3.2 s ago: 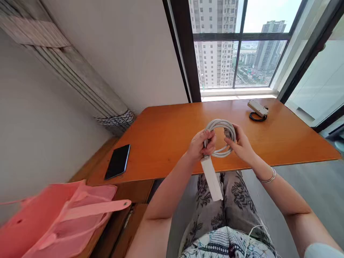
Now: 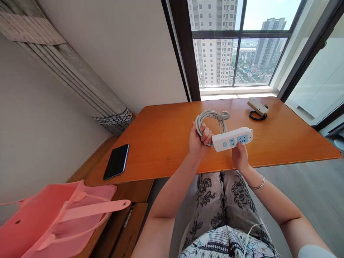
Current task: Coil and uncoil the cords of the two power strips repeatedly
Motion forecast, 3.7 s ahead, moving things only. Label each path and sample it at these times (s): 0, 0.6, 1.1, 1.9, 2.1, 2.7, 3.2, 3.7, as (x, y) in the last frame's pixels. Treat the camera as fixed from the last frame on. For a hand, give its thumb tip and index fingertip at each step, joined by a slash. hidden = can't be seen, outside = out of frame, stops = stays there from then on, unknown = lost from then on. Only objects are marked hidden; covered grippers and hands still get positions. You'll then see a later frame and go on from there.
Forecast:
white power strip with white cord: (232, 139) (235, 134) (262, 133) (287, 137) (287, 137) (284, 136) stops
left hand: (193, 117)/(200, 132) (203, 125)/(210, 135) (212, 136)/(214, 135) (211, 138)/(212, 138) (211, 138)/(212, 138) (213, 140)/(212, 139) (211, 131)/(211, 129) (203, 130)/(205, 129)
right hand: (239, 142)/(231, 136) (237, 130)/(234, 131) (260, 128)/(262, 130) (287, 133)/(294, 132) (285, 129)/(297, 124) (210, 133)/(212, 138) (217, 130)/(217, 136) (216, 138)/(214, 138)

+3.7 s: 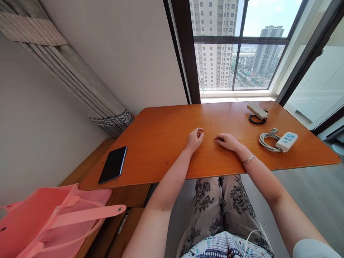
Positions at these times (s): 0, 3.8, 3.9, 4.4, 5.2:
white power strip with white cord: (286, 141) (286, 141) (286, 141) (286, 141) (247, 134)
left hand: (203, 133)/(204, 132) (205, 137)/(207, 137) (206, 137)/(207, 137) (206, 138)/(208, 138) (210, 140)/(210, 138)
right hand: (215, 141)/(214, 142) (260, 138)/(260, 129) (260, 140)/(257, 134) (273, 147)/(276, 137) (241, 141)/(239, 135)

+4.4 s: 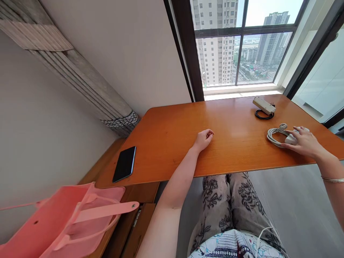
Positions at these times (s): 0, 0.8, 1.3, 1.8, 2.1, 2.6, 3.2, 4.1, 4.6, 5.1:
white power strip with white cord: (296, 136) (255, 130) (238, 124) (237, 126) (234, 128) (235, 129) (233, 131) (269, 119) (312, 128) (307, 131)
left hand: (212, 135)/(213, 136) (215, 137)/(215, 135) (214, 134)/(216, 133) (217, 135)/(213, 132) (211, 132)/(207, 126) (210, 135)/(213, 131) (207, 130)/(206, 125) (170, 123)/(164, 120) unknown
right hand: (281, 143)/(285, 132) (248, 137)/(246, 131) (233, 124)/(232, 119) (231, 128)/(231, 121) (228, 132)/(228, 125) (226, 134)/(229, 127) (230, 138)/(226, 126) (263, 125)/(263, 114) (301, 132)/(298, 125) (300, 134)/(295, 129)

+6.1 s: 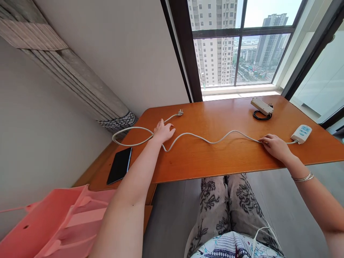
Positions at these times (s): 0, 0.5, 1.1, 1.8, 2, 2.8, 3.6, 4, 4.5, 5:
cream power strip with black cord: (261, 107) (261, 107) (261, 112) (236, 125) (234, 127) (245, 131) (268, 129) (276, 128) (270, 130) (254, 136)
left hand: (175, 129)/(172, 127) (163, 133)/(155, 133) (183, 123)/(184, 123) (216, 127)/(220, 134) (225, 136)/(222, 137) (220, 147)/(221, 139) (209, 128)/(208, 126) (202, 126)/(199, 127) (216, 136)/(218, 139) (218, 145)/(219, 145)
right hand: (262, 141)/(258, 141) (263, 125)/(262, 121) (254, 119)/(252, 117) (230, 133)/(225, 130) (226, 141)/(220, 140) (243, 139)/(244, 126) (256, 137)/(266, 127) (260, 136)/(274, 124) (258, 139)/(267, 126) (248, 142)/(252, 135)

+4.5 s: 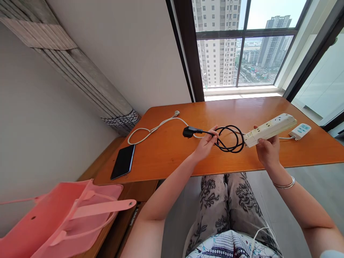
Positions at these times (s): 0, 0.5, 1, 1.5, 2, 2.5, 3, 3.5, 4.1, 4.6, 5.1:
cream power strip with black cord: (269, 130) (254, 135) (249, 139) (250, 139) (248, 145) (251, 143) (280, 134) (320, 140) (325, 139) (316, 138) (306, 140)
left hand: (217, 135)/(219, 138) (219, 144)/(220, 144) (226, 147)/(224, 142) (222, 137)/(221, 136) (227, 136)/(227, 142) (217, 138)/(223, 136) (204, 135)/(202, 127) (201, 142)/(200, 137) (190, 140)/(187, 135) (142, 124)/(141, 122) (156, 125)/(155, 129)
right hand: (258, 138)/(267, 126) (248, 142)/(252, 135) (243, 144)/(247, 138) (243, 147)/(250, 136) (239, 157)/(241, 136) (240, 154)/(246, 135) (268, 137)/(281, 128) (317, 140)/(330, 139) (320, 137)/(331, 137) (304, 133)/(328, 138) unknown

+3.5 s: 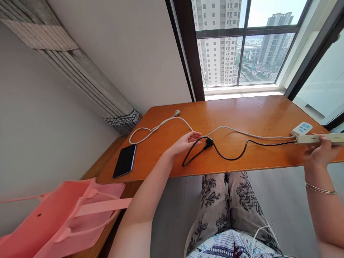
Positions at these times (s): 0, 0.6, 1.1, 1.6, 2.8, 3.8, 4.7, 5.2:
white power strip with white cord: (302, 130) (302, 130) (302, 130) (302, 130) hidden (265, 131) (262, 132) (231, 135)
cream power strip with black cord: (321, 139) (326, 138) (317, 137) (308, 139) (287, 144) (261, 138) (258, 140) (224, 140)
left hand: (201, 142)/(201, 136) (190, 139)/(188, 134) (143, 124)/(141, 121) (157, 125)/(156, 129) (217, 99)/(219, 99) (198, 128)/(199, 126) (239, 125)/(236, 131) (208, 121)/(205, 127)
right hand: (318, 139)/(332, 138) (321, 136)/(332, 136) (305, 132)/(329, 137) unknown

